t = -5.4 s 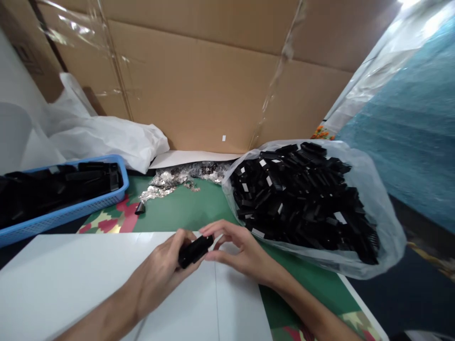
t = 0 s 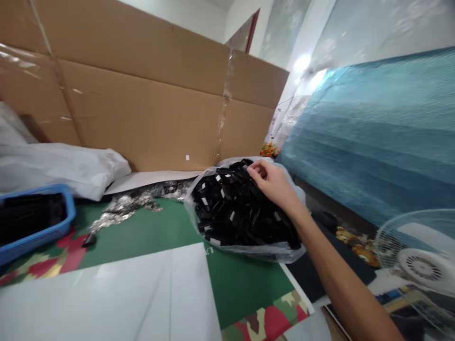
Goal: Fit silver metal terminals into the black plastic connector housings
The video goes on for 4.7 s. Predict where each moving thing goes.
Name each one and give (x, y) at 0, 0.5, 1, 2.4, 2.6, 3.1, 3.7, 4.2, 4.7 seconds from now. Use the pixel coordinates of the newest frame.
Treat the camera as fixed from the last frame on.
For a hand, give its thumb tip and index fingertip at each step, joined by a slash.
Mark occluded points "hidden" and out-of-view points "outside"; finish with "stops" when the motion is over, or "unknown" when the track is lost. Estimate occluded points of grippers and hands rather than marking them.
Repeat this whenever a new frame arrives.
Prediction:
black plastic connector housing: hidden (148, 243) (151, 243) (144, 263) (145, 262) (150, 263) (147, 266) (158, 266) (152, 264)
small white label sticker: hidden hidden hidden (157, 251) (155, 250) (150, 260) stops
right hand: (250, 173)/(249, 174) (179, 335)/(188, 338) outside (158, 252)/(156, 246) (156, 253)/(155, 246) (158, 261)/(153, 255) (157, 258)/(152, 257) (156, 269)/(153, 261) (158, 266)/(156, 258)

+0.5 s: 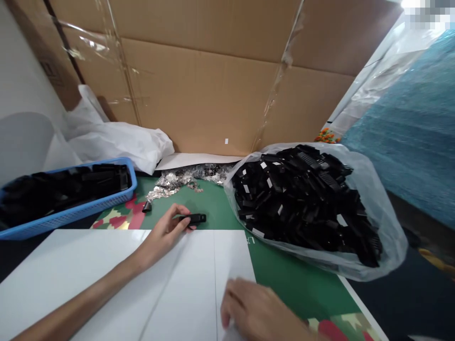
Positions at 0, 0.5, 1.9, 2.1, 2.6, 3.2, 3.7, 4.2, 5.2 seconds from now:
black plastic connector housing: (193, 219) (195, 219) (190, 236) (191, 235) (195, 237) (192, 239) (202, 241) (196, 238) (198, 240)
small white label sticker: hidden hidden (202, 228) (200, 227) (195, 234) (195, 235) (198, 238) (197, 236) (200, 238)
left hand: (190, 213)/(189, 213) (195, 220)/(198, 218) (198, 238)/(201, 229) (197, 236)/(200, 227) (189, 237)/(192, 233) (191, 241)/(189, 240) (190, 242)/(197, 242) (194, 240)/(199, 233) (191, 243)/(202, 234)
right hand: (222, 308)/(231, 314) outside (204, 229)/(201, 224) (201, 229)/(200, 223) (201, 236)/(198, 230) (201, 235)/(196, 232) (199, 244)/(197, 236) (201, 241)/(199, 233) unknown

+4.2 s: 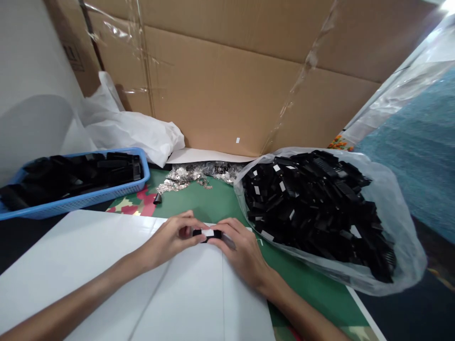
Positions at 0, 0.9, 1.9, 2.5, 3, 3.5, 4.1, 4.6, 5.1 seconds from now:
black plastic connector housing: (207, 235) (210, 236) (210, 238) (211, 238) (210, 237) (213, 233) (208, 232) (205, 240) (207, 248)
silver metal terminal: hidden hidden hidden hidden (227, 196) (227, 227) (220, 225) (223, 226) (222, 238)
left hand: (205, 236)/(210, 230) (203, 239)/(214, 232) (203, 241)/(209, 232) (203, 241)/(210, 228) (208, 245)/(215, 231) (205, 239)/(215, 228) (205, 237)/(212, 218) (205, 242)/(216, 231) (208, 250)/(222, 233)

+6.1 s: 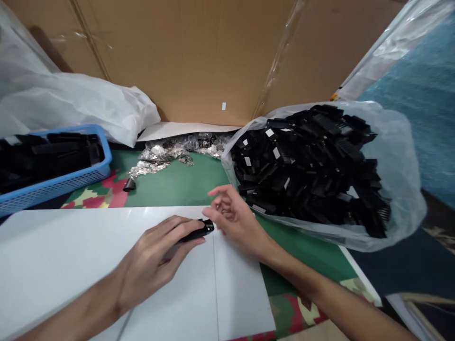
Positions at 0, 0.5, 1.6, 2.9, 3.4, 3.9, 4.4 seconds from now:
black plastic connector housing: (198, 231) (192, 237) (186, 221) (184, 220) (187, 225) (186, 228) (186, 229)
left hand: (196, 239)/(206, 224) (196, 242)/(210, 228) (175, 229)/(203, 229) (187, 226)/(196, 214) (190, 228)/(196, 219) (193, 230)/(196, 220) (192, 233)/(191, 227)
right hand: (205, 212)/(209, 200) (204, 244)/(196, 226) (202, 224)/(196, 204) (208, 215)/(195, 214) (211, 209)/(211, 208) (212, 216)/(201, 216) (204, 212)/(202, 212)

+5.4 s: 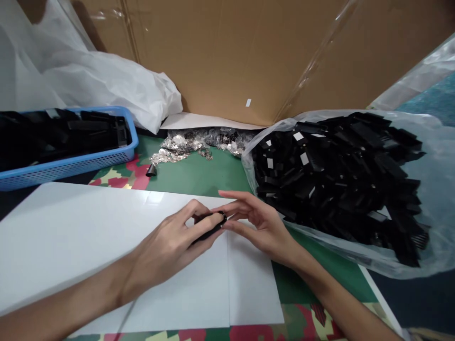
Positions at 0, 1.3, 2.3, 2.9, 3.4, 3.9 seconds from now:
black plastic connector housing: (210, 226) (202, 211) (203, 218) (203, 237) (212, 233) (204, 228)
left hand: (212, 231)/(226, 219) (216, 208)/(213, 220) (214, 225)/(213, 205) (213, 237)/(223, 233) (224, 249)/(223, 212) (206, 204)/(204, 213)
right hand: (226, 225)/(220, 195) (231, 218)/(213, 204) (225, 223)/(223, 191) (185, 171)/(183, 167) (162, 163)/(170, 159) (181, 155)/(186, 158)

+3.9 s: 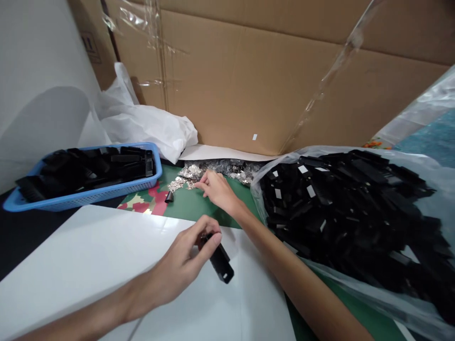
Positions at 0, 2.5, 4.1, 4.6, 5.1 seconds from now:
black plastic connector housing: (218, 258) (214, 243) (219, 243) (219, 232) (222, 235)
left hand: (220, 233)/(217, 241) (217, 227)/(217, 219) (218, 226)/(217, 242) (227, 243)/(225, 227) (225, 246)/(224, 229)

